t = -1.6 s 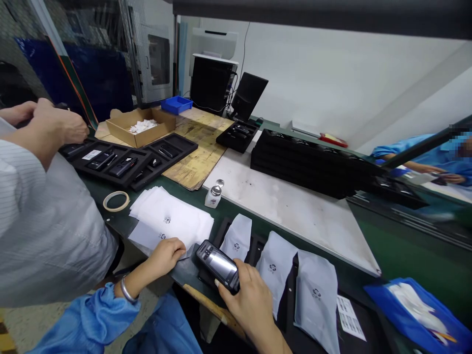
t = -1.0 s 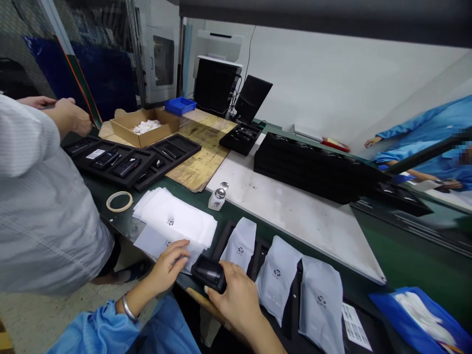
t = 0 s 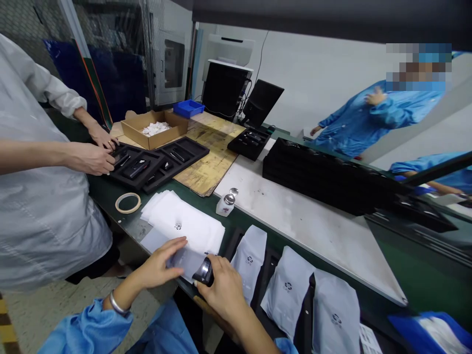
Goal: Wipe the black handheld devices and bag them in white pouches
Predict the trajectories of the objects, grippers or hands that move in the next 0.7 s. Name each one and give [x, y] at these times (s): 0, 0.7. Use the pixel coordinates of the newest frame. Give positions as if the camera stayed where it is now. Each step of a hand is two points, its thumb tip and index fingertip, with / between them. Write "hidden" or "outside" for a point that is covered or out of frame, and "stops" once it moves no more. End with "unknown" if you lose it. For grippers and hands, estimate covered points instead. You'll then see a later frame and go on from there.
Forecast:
left hand: [184, 270]/[188, 241] [207, 269]/[199, 232]
right hand: [202, 278]/[206, 255] [220, 266]/[215, 257]

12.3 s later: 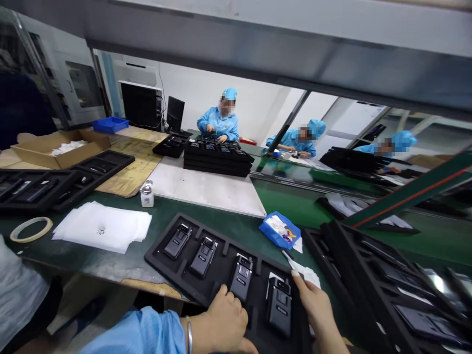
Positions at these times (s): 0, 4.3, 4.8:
black foam tray with four devices: [225, 273] hidden [220, 190]
plastic bottle with yellow label: hidden [270, 276] [240, 252]
white bottle cap: hidden [285, 272] [251, 244]
right hand: [288, 267]/[289, 281] [268, 279]/[279, 262] [238, 253]/[247, 239]

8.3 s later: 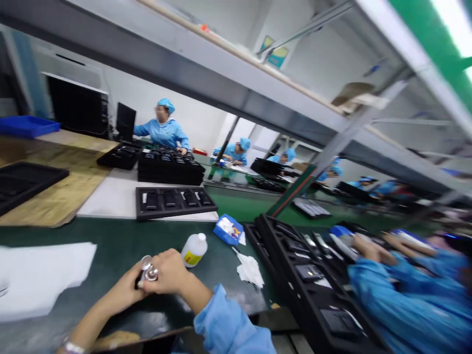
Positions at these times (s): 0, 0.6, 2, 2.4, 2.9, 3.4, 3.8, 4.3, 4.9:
plastic bottle with yellow label: [193, 251] [193, 251] [181, 263] [185, 266] [184, 267] [187, 270] stops
white bottle cap: [201, 237] [201, 237] [187, 252] hidden hidden hidden hidden hidden [211, 245]
small square dispenser bottle: [145, 280] [144, 269] [134, 259] stops
metal dispenser pump top with flip lid: [150, 272] [149, 259] [134, 249] stops
left hand: [147, 288]/[154, 265] [146, 274]/[144, 258] [188, 267]/[182, 247] [190, 272]/[187, 252] [191, 278]/[189, 254] [194, 285]/[189, 256] [193, 283]/[189, 254] [194, 281]/[191, 255] [196, 289]/[188, 252]
right hand: [138, 286]/[154, 268] [136, 279]/[156, 257] [180, 251]/[187, 254] [186, 269]/[188, 246] [186, 262]/[191, 254] [188, 262]/[189, 261] [189, 267]/[186, 250] [198, 263]/[182, 259] [207, 248]/[207, 243]

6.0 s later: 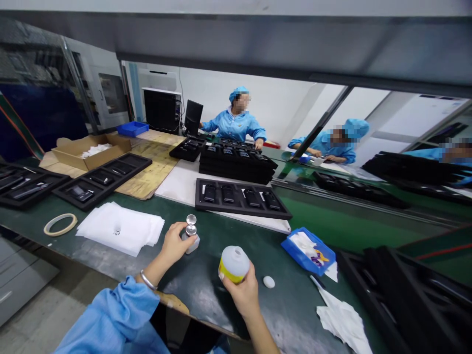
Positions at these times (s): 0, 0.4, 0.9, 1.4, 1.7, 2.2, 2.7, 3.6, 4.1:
plastic bottle with yellow label: [233, 265] [220, 243] [213, 235] [212, 233] [212, 232] stops
right hand: [224, 272]/[240, 255] [225, 254]/[225, 234] [224, 243]/[217, 224] [225, 240]/[216, 221] [225, 239]/[214, 220] [225, 238]/[214, 219] stops

